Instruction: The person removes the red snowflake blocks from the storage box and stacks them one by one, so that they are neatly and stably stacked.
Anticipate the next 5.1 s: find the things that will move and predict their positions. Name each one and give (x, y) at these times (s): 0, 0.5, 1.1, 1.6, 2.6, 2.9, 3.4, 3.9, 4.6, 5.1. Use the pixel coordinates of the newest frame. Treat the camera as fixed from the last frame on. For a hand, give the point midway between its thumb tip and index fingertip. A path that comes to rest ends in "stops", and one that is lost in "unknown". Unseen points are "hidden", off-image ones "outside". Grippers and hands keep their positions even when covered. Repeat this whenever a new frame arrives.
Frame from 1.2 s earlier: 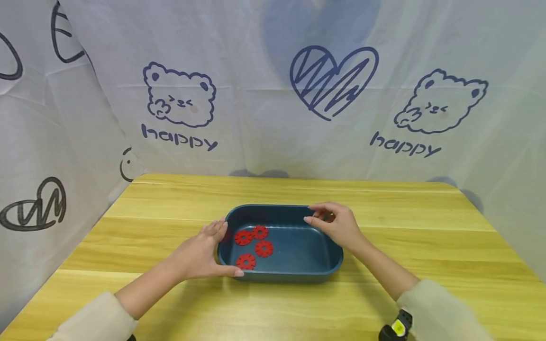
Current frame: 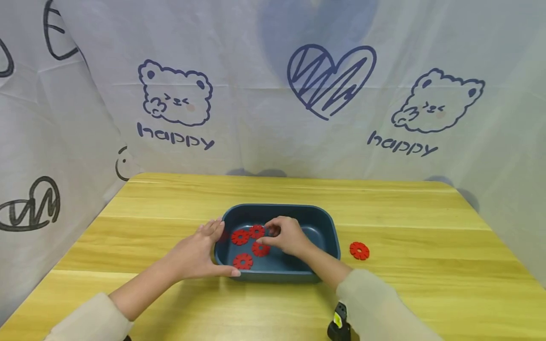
red snowflake block: (261, 248) (261, 248) (262, 248) (262, 247) (273, 238) (278, 239) (291, 239) (308, 235) (342, 231) (357, 240)
right hand: (260, 232) (260, 244) (261, 244) (261, 244) (271, 236) (277, 237) (288, 237) (306, 234) (338, 231) (351, 239)

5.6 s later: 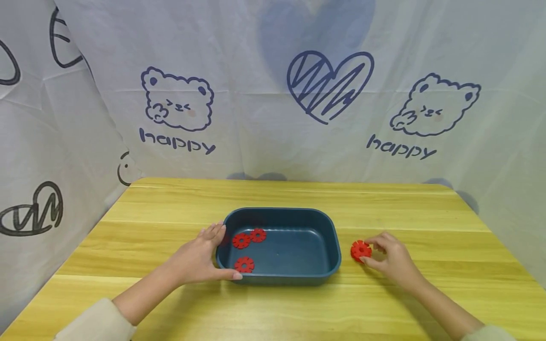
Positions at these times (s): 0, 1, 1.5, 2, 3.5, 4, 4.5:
right hand: (357, 248) (356, 249) (355, 249) (355, 250) (318, 210) (295, 215) (273, 223)

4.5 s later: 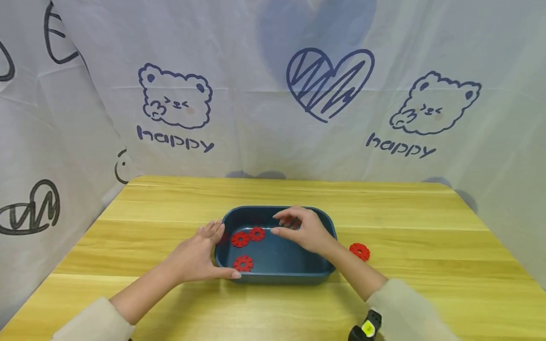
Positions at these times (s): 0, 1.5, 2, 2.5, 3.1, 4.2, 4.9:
red snowflake block: (243, 263) (243, 264) (244, 265) (246, 264) (249, 263) (270, 248) (292, 243)
right hand: (272, 222) (250, 259) (250, 259) (251, 259) (253, 257) (274, 244) (295, 240)

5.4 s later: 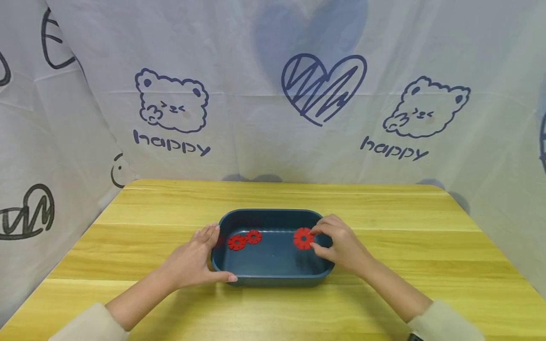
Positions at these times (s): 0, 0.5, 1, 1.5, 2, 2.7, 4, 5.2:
red snowflake block: (304, 239) (324, 237) (346, 239) (355, 250) stops
right hand: (308, 237) (327, 236) (349, 239) (356, 249) (359, 250) (356, 250) (355, 250) (342, 224)

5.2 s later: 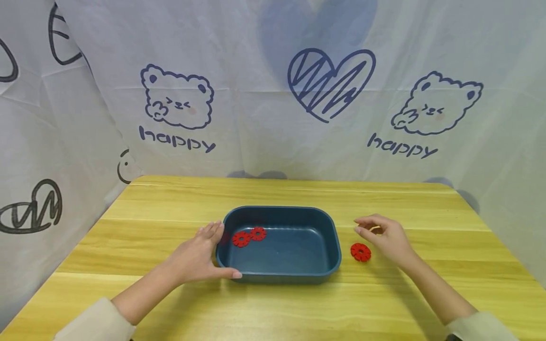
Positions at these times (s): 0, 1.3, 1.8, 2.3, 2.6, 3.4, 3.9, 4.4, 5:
red snowflake block: (258, 234) (258, 234) (258, 234) (258, 234) (258, 234) (260, 234) (262, 237) (264, 241) (268, 242)
right hand: (348, 223) (291, 212) (268, 216) (256, 221) (258, 229) (261, 233) (263, 236) (265, 238) (270, 240)

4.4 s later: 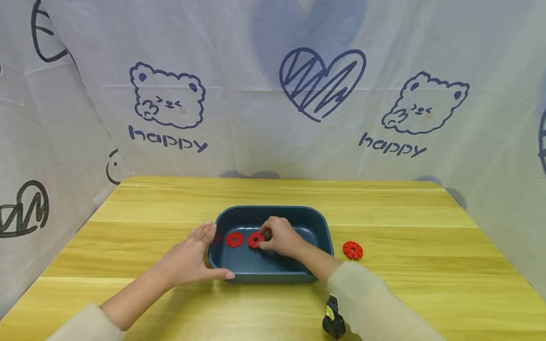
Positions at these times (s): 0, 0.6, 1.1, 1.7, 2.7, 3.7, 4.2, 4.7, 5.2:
red snowflake block: (257, 241) (261, 241) (273, 241) (288, 239) (322, 236) (352, 244) (353, 247) stops
right hand: (258, 237) (263, 239) (274, 239) (289, 238) (321, 236) (350, 243) (351, 245) stops

